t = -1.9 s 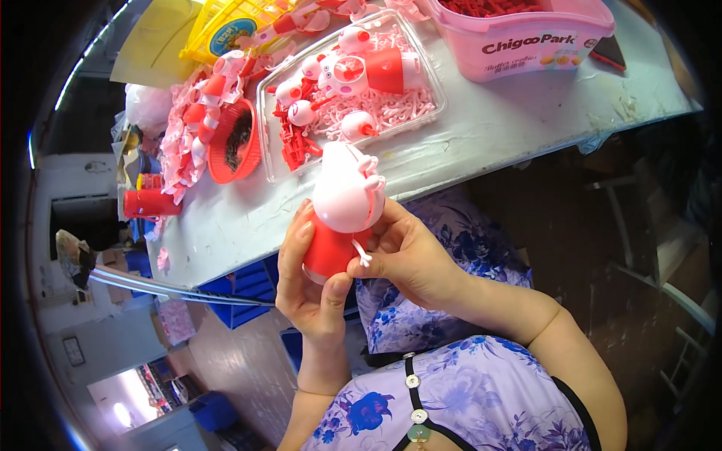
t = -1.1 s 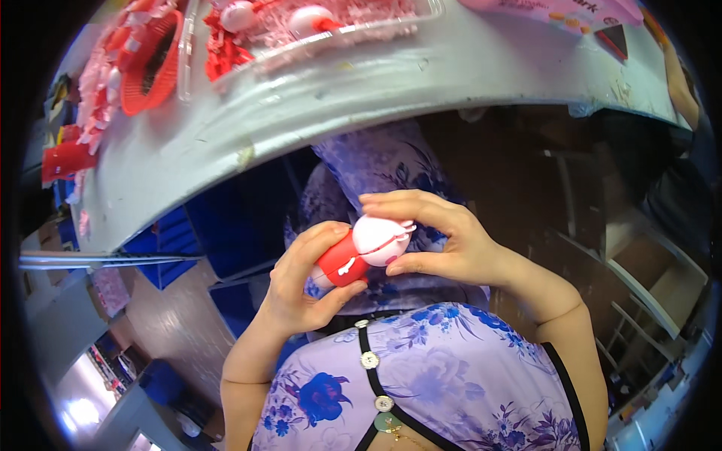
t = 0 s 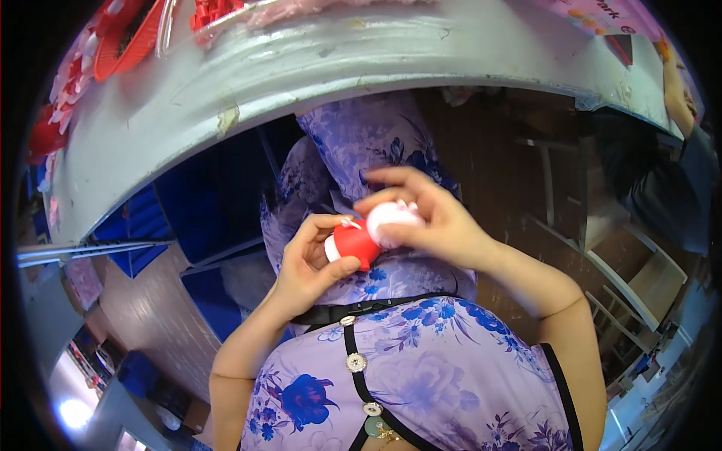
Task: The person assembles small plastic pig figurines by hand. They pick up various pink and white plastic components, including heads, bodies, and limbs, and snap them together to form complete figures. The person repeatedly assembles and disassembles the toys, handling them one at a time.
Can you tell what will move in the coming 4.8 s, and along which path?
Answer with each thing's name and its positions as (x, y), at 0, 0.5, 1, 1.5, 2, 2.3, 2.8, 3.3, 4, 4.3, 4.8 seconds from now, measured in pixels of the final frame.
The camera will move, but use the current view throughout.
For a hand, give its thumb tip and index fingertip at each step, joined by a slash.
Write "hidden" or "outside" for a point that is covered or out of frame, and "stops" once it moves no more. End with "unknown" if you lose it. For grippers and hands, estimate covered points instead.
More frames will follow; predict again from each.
pig figurine front half with arms and inner face mechanism: (372, 237) (393, 201) (392, 202) (392, 200) (387, 179) (395, 180) (401, 181) (396, 185) (390, 171) (389, 170) (371, 173)
pink and red pig figurine back shell: (370, 223) hidden hidden hidden (370, 172) (375, 176) (378, 176) (380, 177) (167, 33) (165, 53) (142, 125)
left hand: (357, 263)/(347, 222) (386, 230)/(385, 197) (393, 230)/(385, 195) (397, 235)/(388, 194) (364, 217)/(368, 163) (363, 231)/(395, 176) (374, 230)/(403, 167) (371, 230)/(400, 169) (133, 110)/(154, 76) (140, 110)/(154, 110) (121, 144)/(129, 134)
right hand: (386, 225)/(370, 186) (425, 157)/(388, 150) (418, 159)/(385, 153) (424, 154)/(386, 150) (376, 257)/(399, 152) (381, 219)/(394, 154) (388, 206)/(382, 152) (386, 204)/(383, 155) (391, 201)/(364, 189) (388, 205)/(357, 204) (377, 208)/(349, 207)

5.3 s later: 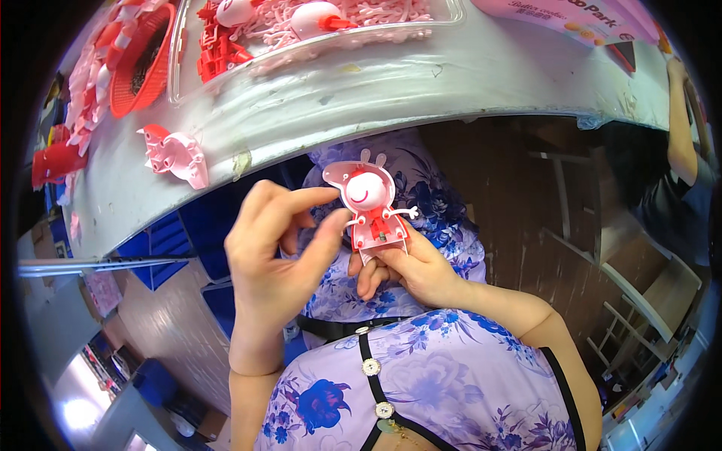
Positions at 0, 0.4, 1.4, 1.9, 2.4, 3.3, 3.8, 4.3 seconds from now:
left hand: (337, 216)/(326, 191) (359, 220)/(352, 174) (353, 225)/(344, 184) (354, 222)/(348, 180) (356, 219)/(356, 183) (360, 222)/(346, 186) (342, 223)/(325, 194) (371, 253)/(364, 232)

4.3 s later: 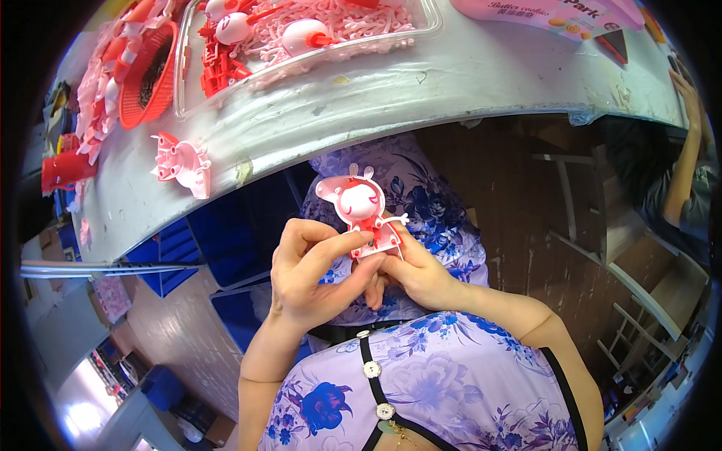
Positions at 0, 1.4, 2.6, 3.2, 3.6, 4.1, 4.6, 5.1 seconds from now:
pink and red pig figurine back shell: (184, 163) (184, 163) (184, 163) (191, 159) (190, 163) (183, 152) (188, 145) (183, 139)
left hand: (371, 256)/(363, 235) (356, 224)/(358, 192) (152, 195)/(153, 176) (161, 175)/(153, 171) (176, 181)/(175, 151) (184, 160)/(165, 159) (194, 152)/(169, 131) (188, 150)/(181, 137)

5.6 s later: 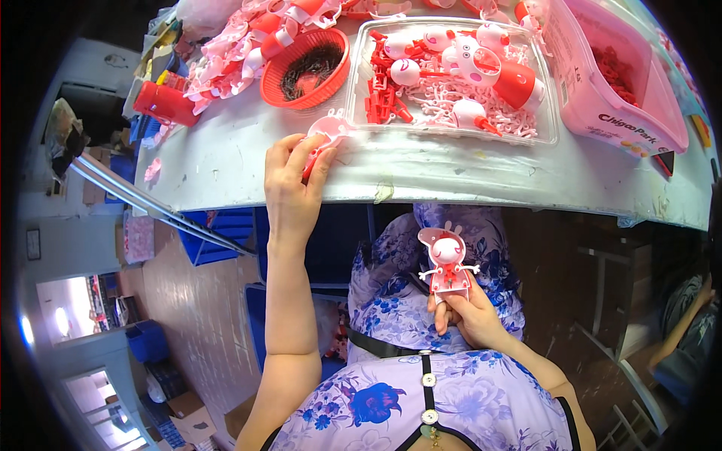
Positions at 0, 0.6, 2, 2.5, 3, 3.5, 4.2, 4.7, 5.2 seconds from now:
pig figurine front half with arms and inner face mechanism: (447, 262) (446, 262) (436, 273) (438, 264) (444, 259) (444, 256) (445, 236) (377, 191) (338, 172)
pink and red pig figurine back shell: (324, 140) (305, 142) (318, 147) (318, 147) (318, 147) (318, 147) (305, 146) (279, 171) (270, 164)
left hand: (331, 153)/(313, 129) (311, 160)/(279, 123) (413, 234)/(421, 217) (428, 298)/(431, 280) (428, 291)/(436, 276) (298, 161)/(272, 140) (308, 166)/(288, 135) (279, 226)/(250, 168) (259, 240)/(263, 169)
right hand: (447, 293)/(439, 276) (446, 292)/(438, 276) (452, 306)/(411, 273) (451, 297)/(412, 256) unknown

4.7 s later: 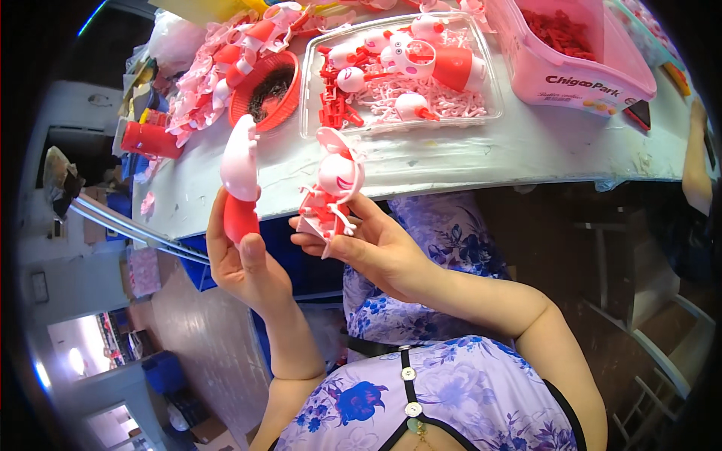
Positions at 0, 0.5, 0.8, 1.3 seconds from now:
pig figurine front half with arms and inner face mechanism: (333, 194) (292, 183) stops
left hand: (245, 236)/(221, 190) (231, 250)/(235, 190) (233, 246)/(233, 186) (243, 243)/(231, 186)
right hand: (332, 237)/(316, 191) (283, 245)/(290, 173) stops

